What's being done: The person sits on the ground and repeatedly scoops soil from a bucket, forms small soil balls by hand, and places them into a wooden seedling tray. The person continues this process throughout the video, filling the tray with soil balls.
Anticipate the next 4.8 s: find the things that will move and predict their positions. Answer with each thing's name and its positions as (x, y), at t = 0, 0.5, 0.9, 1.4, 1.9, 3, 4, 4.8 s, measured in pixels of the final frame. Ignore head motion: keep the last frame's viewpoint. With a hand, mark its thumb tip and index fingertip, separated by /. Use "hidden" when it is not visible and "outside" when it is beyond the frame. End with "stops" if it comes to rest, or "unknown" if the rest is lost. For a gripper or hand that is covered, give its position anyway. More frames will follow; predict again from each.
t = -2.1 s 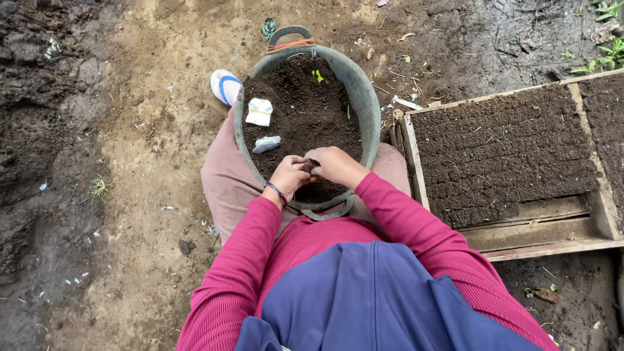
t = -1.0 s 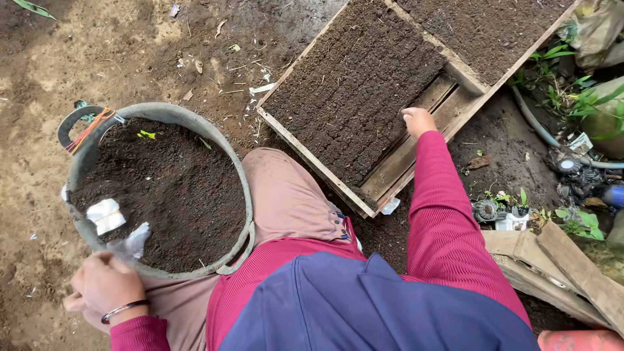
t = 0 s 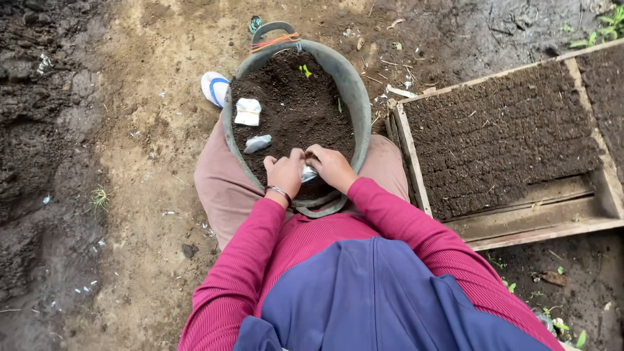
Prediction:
small clear plastic soil bag: (308, 171) (293, 152) (288, 148) (310, 166) (308, 163) (305, 164) (521, 164) (553, 183)
left hand: (301, 162)/(300, 159) (293, 154)/(287, 159) (280, 152)/(286, 146) (308, 169)/(312, 163) (311, 173)/(308, 171) (305, 172)/(310, 159) (310, 159)/(308, 149) (312, 152)/(310, 145)
right hand: (308, 161)/(308, 156) (300, 162)/(301, 159) (312, 178)/(333, 161) (316, 149)/(321, 150) (311, 127)/(300, 147) (310, 130)/(306, 145) (511, 171)/(521, 158) (554, 189)/(560, 180)

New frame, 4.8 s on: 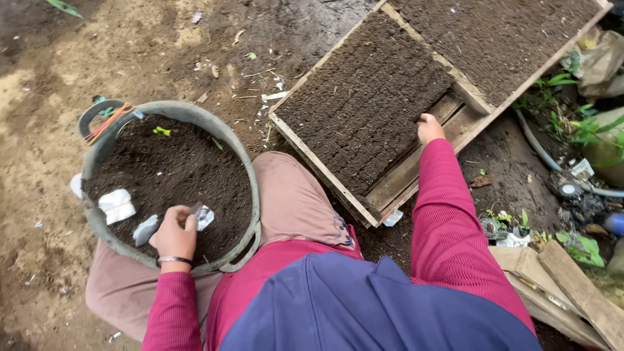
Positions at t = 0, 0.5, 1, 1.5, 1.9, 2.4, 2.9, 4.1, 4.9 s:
small clear plastic soil bag: (202, 215) (191, 214) (192, 228) (168, 237) (176, 225) (190, 219) (170, 232) (430, 111) hidden
small clear plastic soil bag: hidden hidden hidden hidden hidden hidden hidden (138, 229) (202, 218)
left hand: (194, 218)/(189, 212) (191, 217)/(183, 209) (195, 236)/(196, 233) (158, 243)/(164, 238) (170, 229)/(173, 222) (194, 229)/(194, 225) (190, 232)/(188, 231) (127, 238)/(125, 229) (197, 213)/(193, 207)
right hand: (423, 126)/(424, 115) (194, 214)/(189, 209) (196, 225)/(192, 225) (164, 204)/(142, 212) (207, 241)/(197, 227) (146, 200)/(153, 205) (137, 230)/(131, 234) (431, 117)/(432, 109) (263, 152)/(258, 135)

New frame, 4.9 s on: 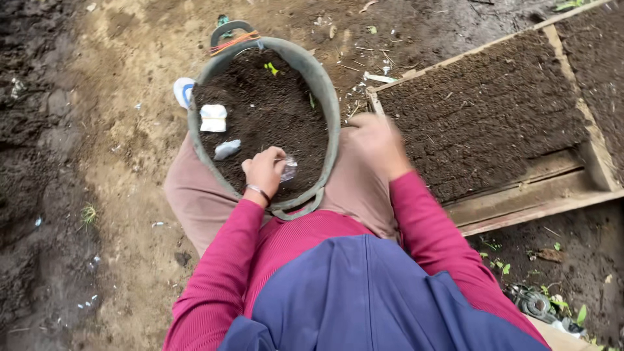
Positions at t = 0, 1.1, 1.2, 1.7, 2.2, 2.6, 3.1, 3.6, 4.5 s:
small clear plastic soil bag: (287, 169) (259, 163) (258, 162) (274, 157) (273, 164) (264, 167) (272, 162) (265, 166) (399, 120)
left hand: (284, 162)/(284, 156) (254, 171)/(255, 173) (251, 170)/(254, 168) (274, 170)/(276, 164) (279, 176)/(272, 168) (272, 171)/(273, 159) (268, 172)/(273, 159) (267, 172)/(271, 159) (248, 170)/(245, 159)
right hand: (370, 134)/(372, 116) (268, 171)/(267, 172) (276, 157)/(266, 153) (274, 158)/(278, 158) (263, 129)/(258, 147) (273, 162)/(262, 165) (294, 169)/(291, 166) (276, 159)/(266, 153) (394, 131)/(396, 114)

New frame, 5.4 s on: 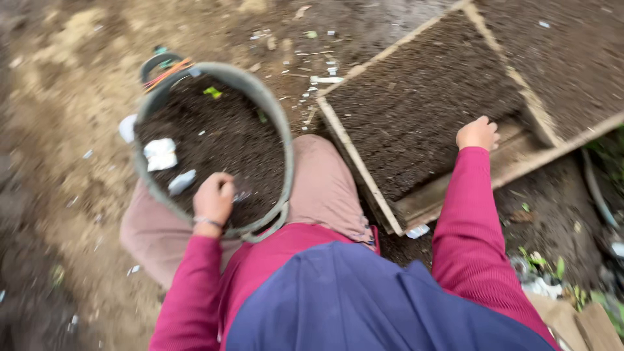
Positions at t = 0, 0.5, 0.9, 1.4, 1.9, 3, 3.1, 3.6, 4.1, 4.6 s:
small clear plastic soil bag: (239, 195) (234, 191) (222, 201) (185, 194) (232, 187) (213, 195) (212, 189) (439, 131) hidden hidden
small clear plastic soil bag: hidden hidden hidden hidden hidden hidden hidden hidden (190, 186) (247, 187)
left hand: (228, 185)/(231, 181) (225, 185)/(221, 179) (219, 195)/(225, 200) (180, 198)/(183, 191) (232, 195)/(232, 191) (224, 206)/(211, 190) (219, 202)/(222, 201) (174, 187)/(168, 189) (177, 188)/(183, 180) (243, 183)/(238, 178)
right hand: (474, 130)/(482, 123) (226, 185)/(228, 182) (223, 200)/(225, 196) (207, 185)/(207, 174) (207, 177)/(209, 177) (212, 208)/(202, 190) (216, 198)/(204, 185) (430, 137)/(440, 126) (485, 128)/(486, 132) (253, 169)/(248, 153)

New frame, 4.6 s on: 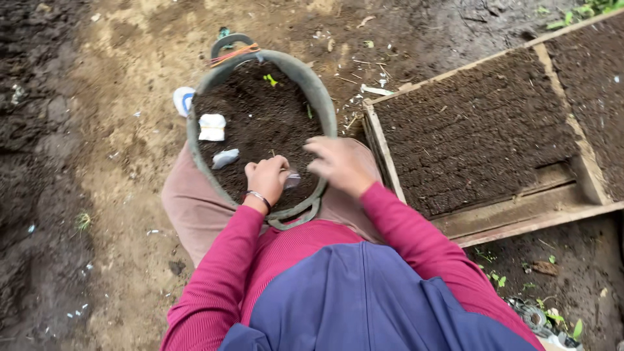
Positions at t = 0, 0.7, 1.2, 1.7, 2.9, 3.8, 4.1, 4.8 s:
small clear plastic soil bag: (292, 179) (271, 176) (253, 156) (277, 169) (261, 176) (577, 180) (547, 169) hidden
small clear plastic soil bag: hidden hidden hidden hidden hidden (300, 155) (284, 144) (309, 133)
left hand: (288, 174)/(286, 169) (268, 181)/(270, 183) (247, 163)/(250, 159) (274, 176)/(274, 171) (247, 178)/(242, 165) (294, 155)/(291, 147) (282, 149)/(281, 145) (306, 138)/(298, 133)
right hand: (307, 163)/(306, 147) (280, 179)/(275, 172) (279, 163)/(286, 146) (267, 152)/(270, 153) (257, 188)/(251, 165) (567, 185)/(581, 179) (544, 169)/(552, 163) (305, 138)/(305, 114)

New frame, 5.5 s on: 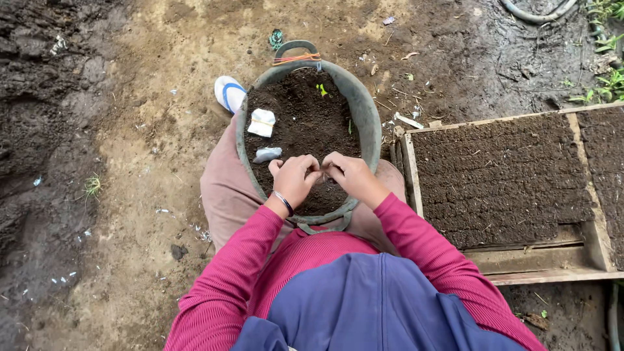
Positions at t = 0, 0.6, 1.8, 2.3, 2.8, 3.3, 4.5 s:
small clear plastic soil bag: (323, 174) (296, 169) (305, 169) (299, 173) (300, 180) (298, 181) (379, 163)
left hand: (318, 174)/(316, 170) (290, 164)/(292, 169) (304, 179)/(300, 173) (296, 177)/(302, 164) (306, 186)/(304, 172) (304, 188)/(301, 176) (265, 159)/(250, 152)
right hand: (326, 168)/(322, 168) (311, 175)/(298, 172) (303, 132)/(296, 153) (305, 186)/(296, 153) (296, 168)/(296, 156) (311, 157)/(308, 152) (372, 173)/(376, 153)

